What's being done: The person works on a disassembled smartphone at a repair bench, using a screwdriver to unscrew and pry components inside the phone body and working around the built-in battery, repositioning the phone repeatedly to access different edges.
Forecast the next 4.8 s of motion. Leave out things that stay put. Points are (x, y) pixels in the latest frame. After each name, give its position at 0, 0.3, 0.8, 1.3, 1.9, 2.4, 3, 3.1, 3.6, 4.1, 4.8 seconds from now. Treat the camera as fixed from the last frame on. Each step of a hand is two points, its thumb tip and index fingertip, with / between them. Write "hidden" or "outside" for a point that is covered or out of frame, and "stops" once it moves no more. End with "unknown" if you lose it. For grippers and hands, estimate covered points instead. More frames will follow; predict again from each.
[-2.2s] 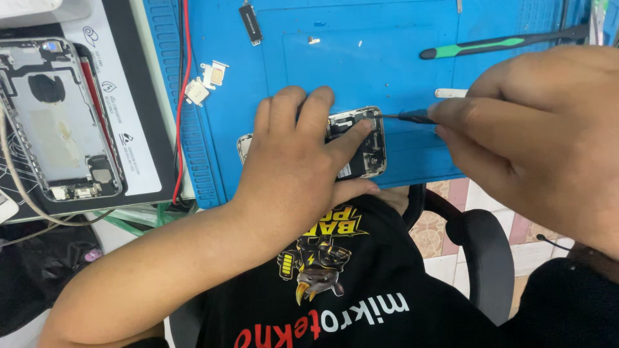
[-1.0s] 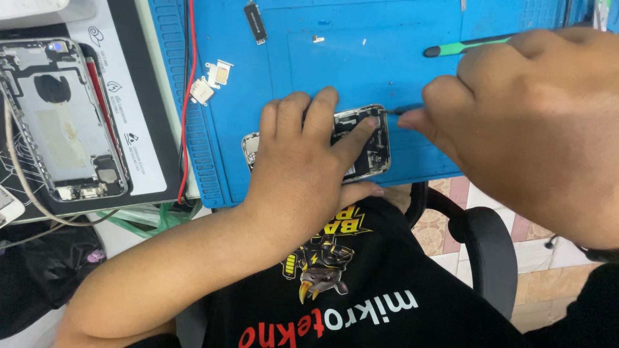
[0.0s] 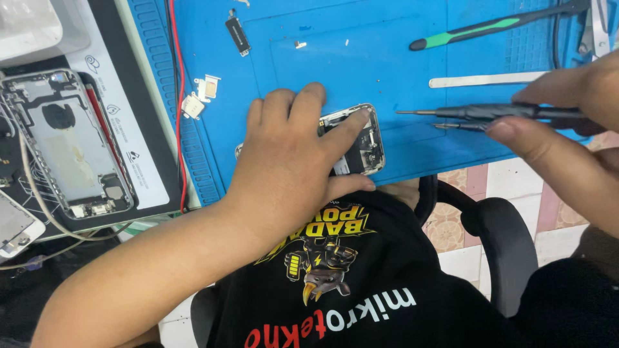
precision screwdriver with blue cap: (513, 112) (540, 122) (548, 126) (552, 130) (556, 135) (554, 137) (558, 139) (562, 137) (542, 144) (324, 263) (299, 255)
left hand: (365, 189)/(365, 113) (365, 187)/(368, 117) (373, 186)/(375, 114) (378, 184)/(384, 106) (379, 190)/(385, 110) (379, 192)/(385, 107) (387, 192)/(392, 110) (392, 191)/(395, 108) (341, 279)/(315, 222) (311, 270)/(338, 254) (309, 243)/(328, 265)
right hand: (480, 137)/(500, 103) (539, 142)/(536, 137) (553, 141)/(550, 130) (559, 146)/(553, 137) (565, 151)/(563, 147) (550, 155)/(552, 146) (554, 158)/(563, 146) (559, 155)/(568, 145) (552, 158)/(559, 149) (373, 251)/(366, 233) (376, 195)/(375, 167)

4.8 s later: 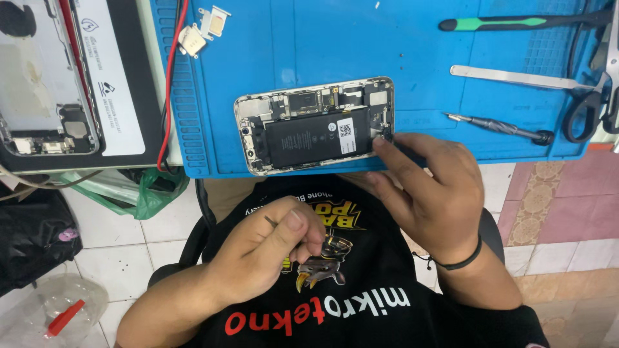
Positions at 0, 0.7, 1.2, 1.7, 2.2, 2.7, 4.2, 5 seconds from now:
precision screwdriver with blue cap: (280, 230) (280, 217) (278, 211) (281, 211) (285, 207) (287, 204) (277, 234) (258, 237)
small black rectangular phone component: outside outside outside outside outside outside outside (343, 91)
left hand: (295, 216)/(311, 245) (296, 204)/(312, 229) (292, 201)/(310, 227) (296, 200)/(315, 223) (301, 194)/(319, 219) (303, 192)/(320, 218) (300, 231)/(324, 235) (280, 231)/(303, 230)
right hand: (373, 174)/(379, 141) (364, 178)/(379, 144) (396, 145)/(375, 126) (406, 145)/(383, 126) (400, 151)/(379, 127) (399, 157)/(379, 129) outside unknown

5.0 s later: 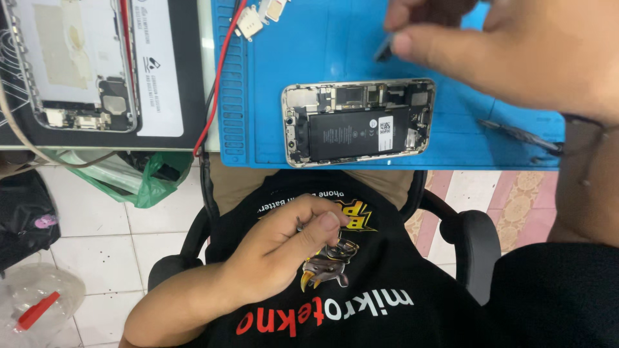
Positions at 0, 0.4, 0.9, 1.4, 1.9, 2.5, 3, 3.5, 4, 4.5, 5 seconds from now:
precision screwdriver with blue cap: (301, 229) (320, 223) (323, 223) (333, 224) (345, 219) (358, 199) (416, 179) (468, 183) (541, 213) (510, 144) (505, 126)
small black rectangular phone component: (398, 98) (418, 139) (420, 138) (421, 139) (423, 131) (423, 135) (426, 135) (426, 135) (426, 135) hidden hidden
left hand: (327, 224)/(345, 224) (344, 218)/(358, 220) (347, 217)/(359, 220) (362, 220)/(370, 220) (376, 216)/(381, 217) (397, 198)/(395, 194) (429, 175)/(429, 141) (483, 177)/(480, 203) (486, 197)/(480, 153) (432, 161)/(435, 108) (426, 150)/(424, 92)

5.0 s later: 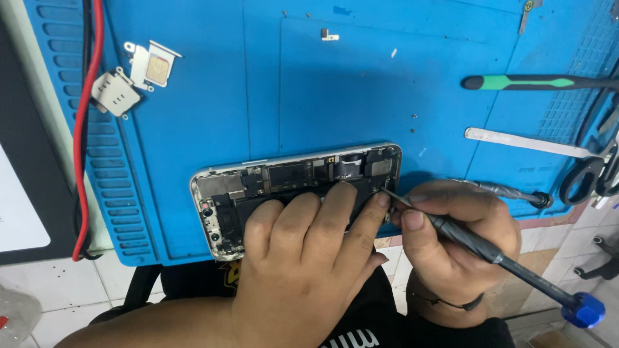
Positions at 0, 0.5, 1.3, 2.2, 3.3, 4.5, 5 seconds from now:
precision screwdriver with blue cap: (482, 250) (478, 244) (476, 241) (479, 245) (485, 250) outside outside
left hand: (384, 258)/(379, 195) (384, 256)/(377, 193) (385, 253)/(375, 191) (384, 266)/(378, 200) (386, 283)/(378, 215) (357, 303)/(377, 247) outside
right hand: (412, 206)/(437, 201) (408, 202)/(430, 199) (409, 201)/(426, 203) (411, 202)/(429, 205) (412, 208)/(428, 212) outside/(609, 297) outside/(592, 278)

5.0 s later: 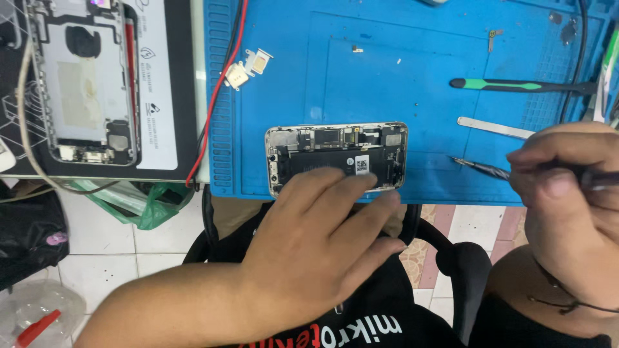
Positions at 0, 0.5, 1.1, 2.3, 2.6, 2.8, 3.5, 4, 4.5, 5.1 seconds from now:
precision screwdriver with blue cap: (590, 177) (433, 290) (551, 166) (536, 155) stops
precision screwdriver with black cap: (494, 172) (494, 172) (494, 172) (494, 172) (494, 172) (494, 172) (491, 174) (492, 191) (483, 172) (468, 152)
left hand: (391, 249)/(389, 192) (356, 265)/(358, 240) (338, 299)/(345, 264) (323, 252)/(328, 231) (328, 251)/(327, 230) (327, 247)/(324, 227) (325, 239)/(319, 221) (323, 235)/(320, 220) (323, 238)/(318, 220) (334, 307)/(322, 285)
right hand: (540, 175)/(529, 167) (394, 284)/(379, 250) (535, 185)/(541, 160) (503, 183)/(518, 165) (506, 181)/(521, 163) (525, 170)/(531, 157) (517, 192)/(530, 176) (501, 196)/(516, 186) (505, 188)/(527, 184) (484, 166)/(501, 153)

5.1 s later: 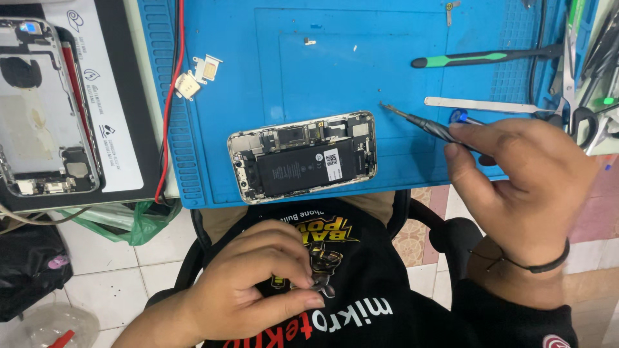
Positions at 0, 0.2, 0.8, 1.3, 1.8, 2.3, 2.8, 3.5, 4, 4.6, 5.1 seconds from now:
precision screwdriver with black cap: (440, 131) (446, 134) (440, 229) (434, 228) (433, 222) (428, 226) (431, 232) (431, 233) (420, 228) (393, 227) (404, 228)
left hand: (316, 305)/(302, 285) (314, 286)/(300, 270) (356, 254)/(335, 203) (358, 253)/(342, 200) (353, 241)/(330, 191) (354, 245)/(333, 194) (358, 247)/(354, 192) (363, 250)/(346, 189) (357, 255)/(320, 192) (346, 249)/(305, 201) (347, 253)/(312, 220)
right hand: (451, 144)/(463, 130) (457, 151)/(473, 138) (454, 238)/(465, 219) (447, 237)/(460, 220) (451, 229)/(460, 213) (441, 233)/(449, 214) (445, 236)/(451, 214) (445, 239)/(452, 217) (435, 228)/(437, 218) (414, 222)/(402, 216) (418, 230)/(419, 220)

